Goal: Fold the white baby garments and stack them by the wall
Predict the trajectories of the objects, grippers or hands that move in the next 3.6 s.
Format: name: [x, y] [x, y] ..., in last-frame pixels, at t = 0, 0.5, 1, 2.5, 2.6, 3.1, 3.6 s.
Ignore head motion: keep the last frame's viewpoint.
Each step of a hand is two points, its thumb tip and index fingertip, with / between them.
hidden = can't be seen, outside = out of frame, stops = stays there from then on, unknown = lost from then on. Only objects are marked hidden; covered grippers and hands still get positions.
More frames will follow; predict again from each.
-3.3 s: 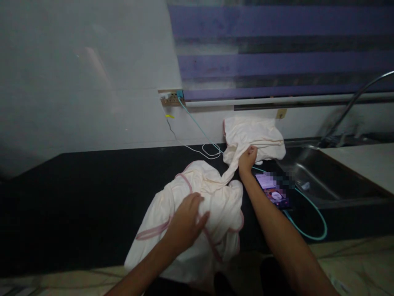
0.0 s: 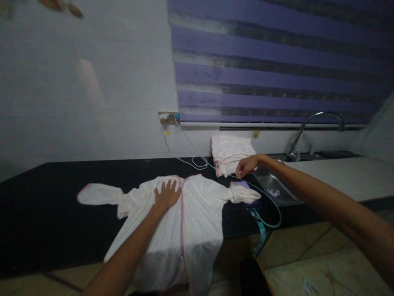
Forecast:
left hand: [179, 188]/[175, 181] [214, 191]/[209, 181] [213, 189]/[206, 178] [216, 185]/[215, 178] [216, 185]/[215, 178] [220, 187]/[218, 179] [226, 188]/[224, 180]
right hand: [241, 181]/[241, 178] [243, 180]/[243, 181] [289, 158]/[291, 159] [293, 178]/[292, 178] [294, 176]/[293, 177] [292, 168]/[290, 170] unknown

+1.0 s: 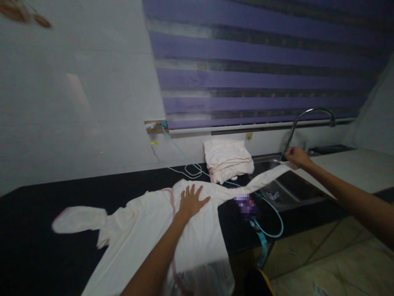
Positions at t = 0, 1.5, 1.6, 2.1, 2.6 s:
left hand: [209, 199]/[201, 187] [211, 194]/[210, 186] [211, 194]/[210, 186] [216, 195]/[214, 187] [223, 196]/[220, 187]
right hand: [285, 158]/[287, 159] [291, 179]/[290, 179] [292, 177]/[291, 178] [289, 167]/[287, 170] unknown

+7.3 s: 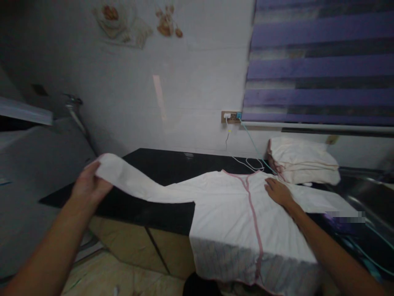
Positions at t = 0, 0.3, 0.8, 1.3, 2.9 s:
right hand: [267, 186]/[265, 182] [266, 185]/[265, 181] [270, 178]/[267, 177] [261, 184]/[259, 179] [312, 175]/[301, 174]

